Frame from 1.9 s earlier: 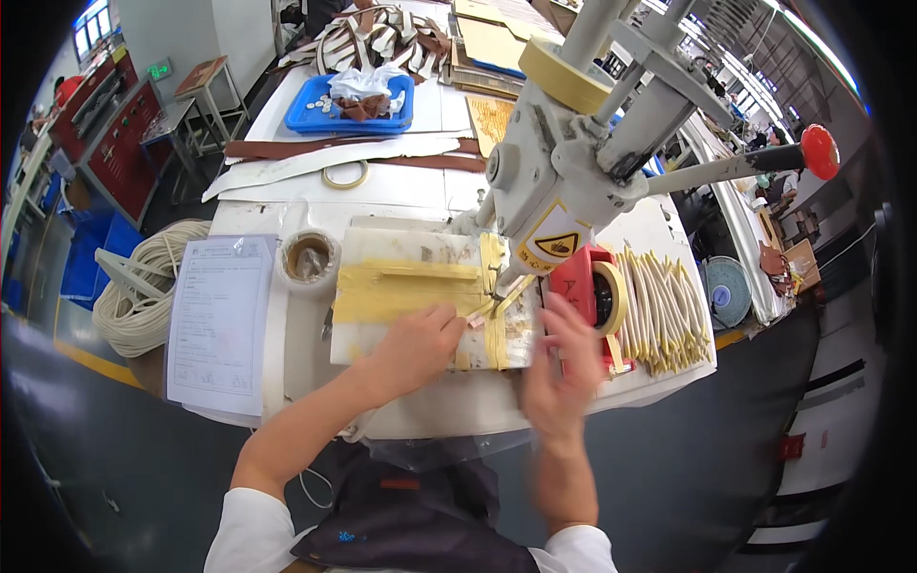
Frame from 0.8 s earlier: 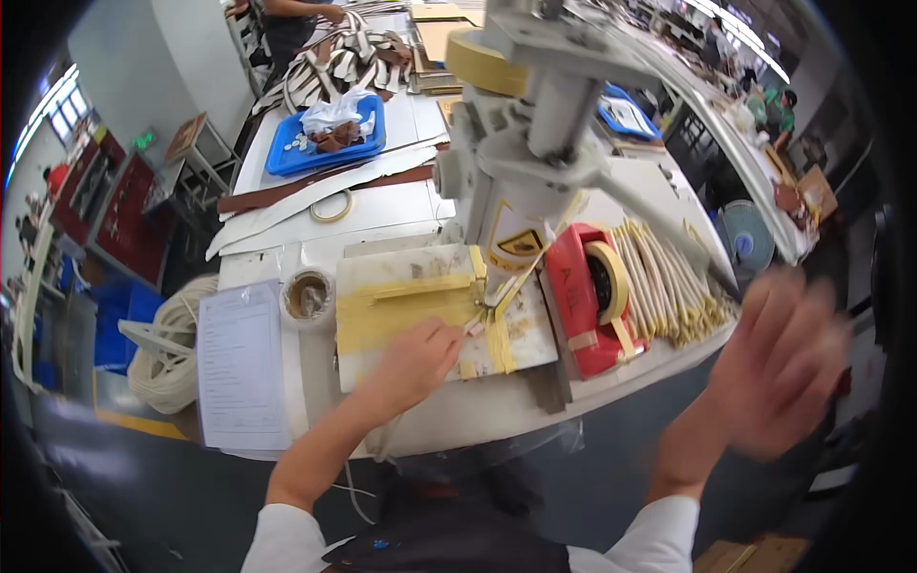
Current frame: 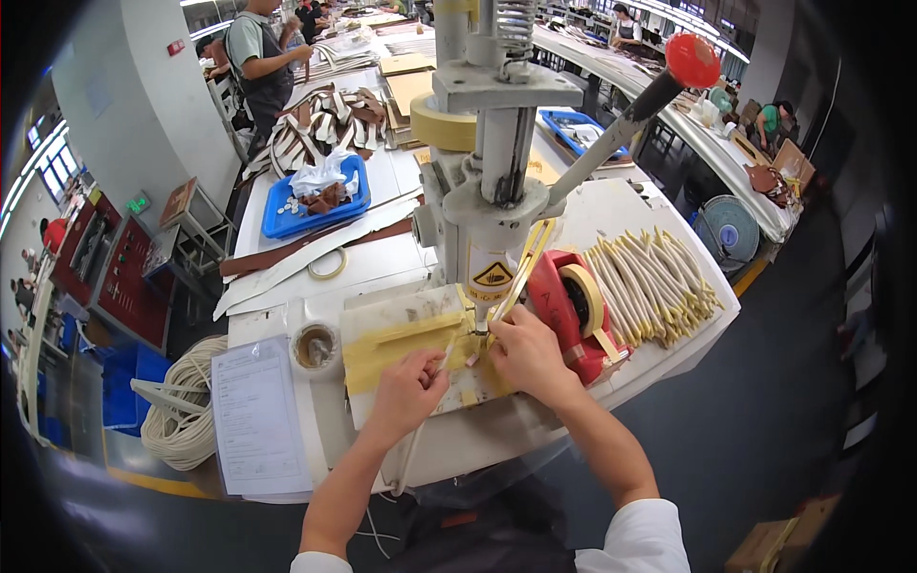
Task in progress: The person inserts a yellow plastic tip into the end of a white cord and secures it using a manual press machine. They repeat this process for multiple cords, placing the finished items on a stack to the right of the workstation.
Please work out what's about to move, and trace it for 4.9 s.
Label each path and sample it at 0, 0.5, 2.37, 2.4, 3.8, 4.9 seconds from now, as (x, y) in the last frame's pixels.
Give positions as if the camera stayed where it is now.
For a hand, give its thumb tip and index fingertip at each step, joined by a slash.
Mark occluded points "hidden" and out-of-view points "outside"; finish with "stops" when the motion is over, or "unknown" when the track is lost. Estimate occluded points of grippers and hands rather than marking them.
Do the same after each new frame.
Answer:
long white cord: (440, 365) (437, 364) (488, 449) (491, 448) (441, 485) (410, 392)
left hand: (444, 372)/(439, 358) (441, 371)/(439, 355) (502, 529)/(506, 522) (501, 528)/(506, 519) (420, 500)/(418, 487) (344, 411)/(343, 404)
right hand: (500, 342)/(491, 323) (499, 336)/(493, 325) (488, 415)/(477, 403) (489, 423)/(479, 410) (477, 475)/(471, 467) (483, 380)/(485, 371)

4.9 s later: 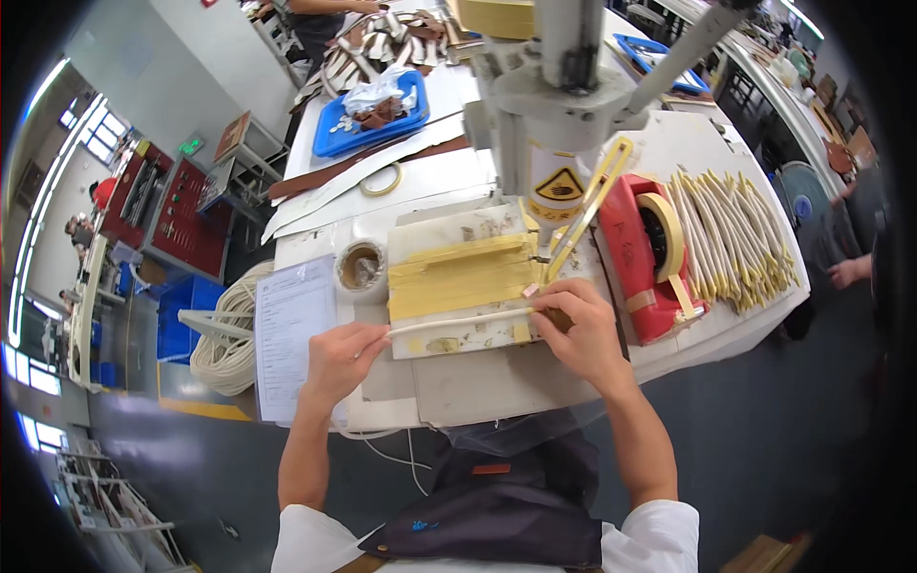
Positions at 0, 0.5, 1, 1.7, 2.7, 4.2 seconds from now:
long white cord: (458, 322) (458, 319) (452, 320) (585, 400) (572, 395) (621, 411)
strip of yellow masking tape: hidden hidden (687, 299) (693, 288) hidden (568, 436)
left hand: (386, 339)/(386, 331) (378, 339)/(377, 330) (377, 339)/(376, 334) (499, 435)/(508, 435) (525, 419)/(539, 415) (560, 462)/(554, 450)
right hand: (540, 316)/(543, 305) (535, 315)/(537, 301) (675, 323)/(677, 302) (704, 293)/(699, 303) (606, 431)/(614, 439) (575, 424)/(569, 415)

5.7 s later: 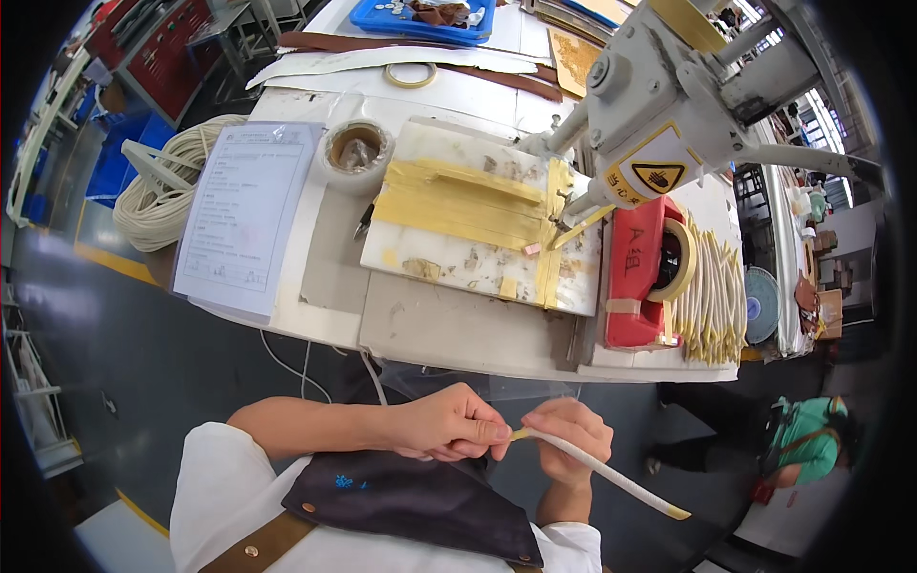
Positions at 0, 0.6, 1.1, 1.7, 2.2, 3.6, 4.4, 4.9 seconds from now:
long white cord: (573, 451) (566, 430) (572, 428) (519, 316) (518, 275) (520, 248) stops
strip of yellow masking tape: (520, 434) (523, 425) (509, 426) (455, 337) (458, 302) (540, 241) stops
left hand: (508, 431)/(491, 460) (500, 437)/(502, 420) (496, 414)/(487, 443) (447, 349)/(438, 342) (444, 314)/(456, 295) (484, 267)/(503, 254) (489, 266)/(509, 251) (493, 267)/(509, 255)
right hand: (531, 422)/(532, 415) (508, 432)/(517, 412) (533, 448)/(524, 436) (553, 304)/(524, 300) (570, 245)/(594, 223) (584, 223)/(588, 227) (581, 259)/(589, 233) unknown

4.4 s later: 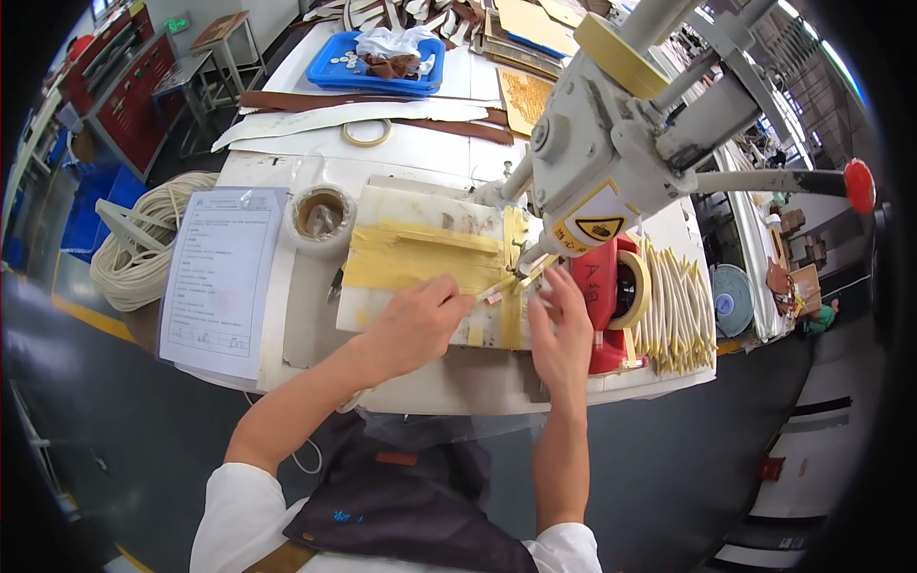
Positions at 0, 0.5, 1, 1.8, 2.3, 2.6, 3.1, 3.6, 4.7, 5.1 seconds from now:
press lever with red knob: (781, 180) (777, 179) (697, 292) (770, 176) stops
long white cord: (484, 294) (484, 293) (486, 298) (439, 270) (438, 272) (432, 272) (426, 277) (431, 274) (394, 355) (406, 302)
short white cord with yellow tips: (539, 265) (539, 265) (539, 265) (539, 265) (560, 231) (550, 242) (686, 418) (672, 325) hidden hidden
left hand: (455, 316)/(472, 300) (458, 316)/(473, 304) (461, 316)/(473, 305) (430, 286)/(434, 267) (429, 287)/(432, 272) (424, 286)/(428, 270) (417, 291)/(425, 272) (420, 292)/(427, 271) (261, 376)/(257, 358) (321, 308)/(325, 294)

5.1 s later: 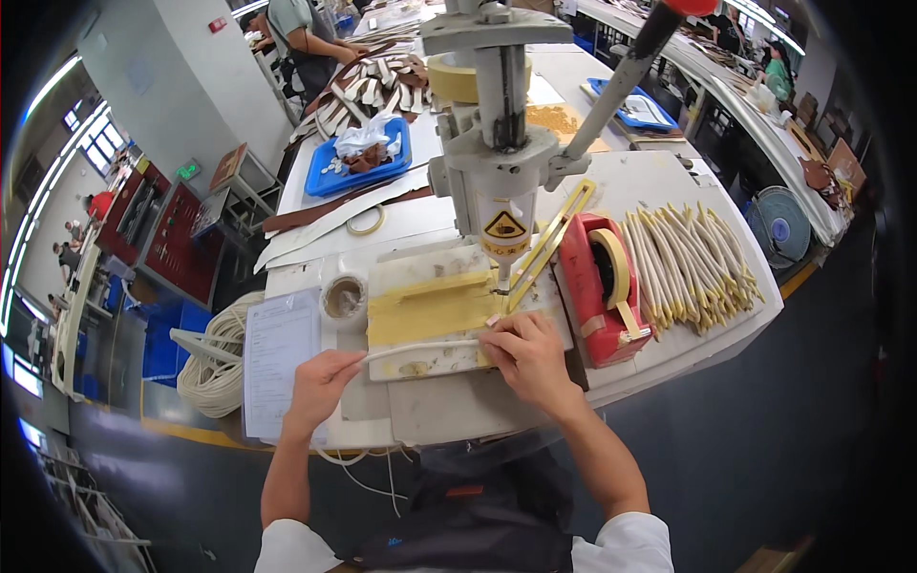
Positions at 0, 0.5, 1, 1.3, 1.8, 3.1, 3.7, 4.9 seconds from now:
long white cord: (423, 347) (428, 350) (429, 349) (427, 350) (410, 355) (498, 364) (507, 378) (511, 394)
strip of yellow masking tape: hidden hidden hidden hidden (623, 313) (687, 357) (447, 426) (446, 449)
left hand: (359, 369)/(361, 358) (359, 371)/(360, 362) (364, 368)/(364, 361) (363, 367)/(361, 361) (346, 376)/(349, 376) (422, 406)/(432, 405) (434, 421)/(446, 412) (462, 455)/(447, 437)
right hand: (490, 349)/(491, 339) (496, 347)/(500, 338) (499, 345)/(502, 336) (498, 347)/(500, 338) (602, 346)/(605, 325) (674, 364)/(670, 382) (453, 431)/(469, 435) (478, 443)/(489, 432)

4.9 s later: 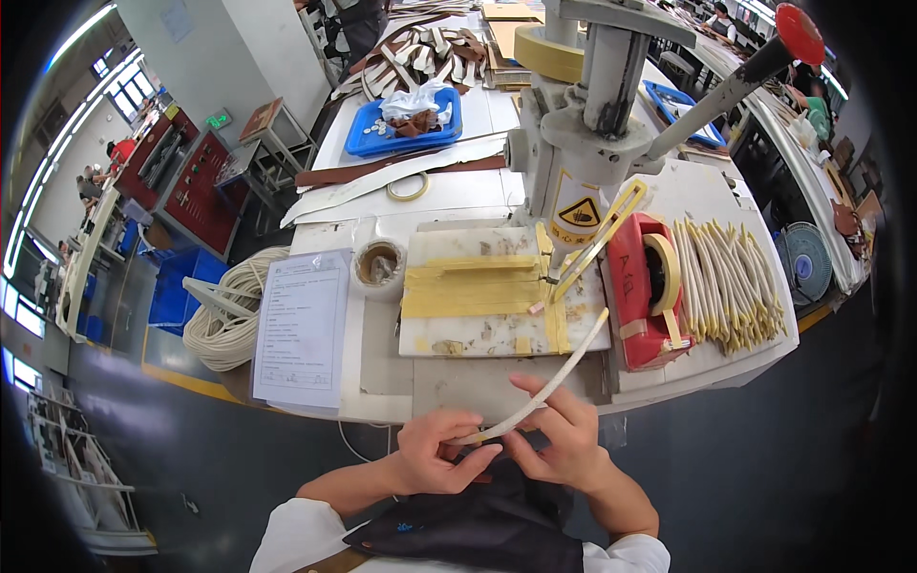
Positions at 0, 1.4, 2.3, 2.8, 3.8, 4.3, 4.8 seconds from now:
long white cord: (549, 387) (585, 441) (600, 464) (596, 469) (547, 383) (552, 327) (543, 316)
strip of yellow masking tape: (476, 437) (539, 463) (535, 463) (541, 470) (492, 416) (513, 361) (495, 342)
left hand: (490, 445)/(478, 424) (515, 461)/(525, 442) (523, 467)/(517, 481) (528, 482)/(527, 483) (466, 436)/(470, 423) (468, 400)/(476, 409) (475, 362)/(479, 348)
right hand: (508, 433)/(522, 423) (573, 475)/(542, 437) (540, 459)/(531, 452) (534, 456)/(537, 427) (589, 356)/(556, 367) (589, 296)/(574, 294) (579, 288)/(611, 255)

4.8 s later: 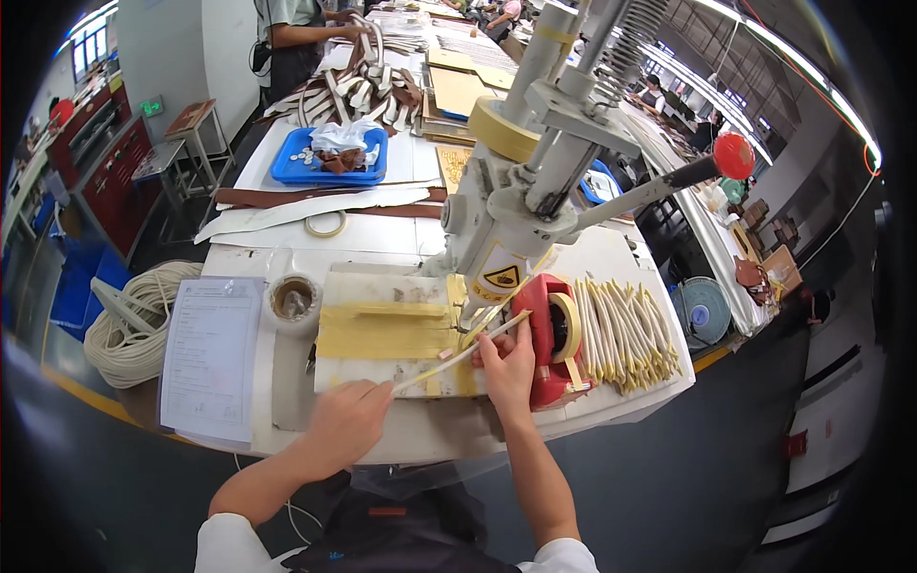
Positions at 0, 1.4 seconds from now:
strip of yellow masking tape: (405, 384) (453, 344)
left hand: (388, 402)/(392, 389) (402, 383)/(414, 368)
right hand: (484, 336)/(514, 307) (484, 317)/(488, 322)

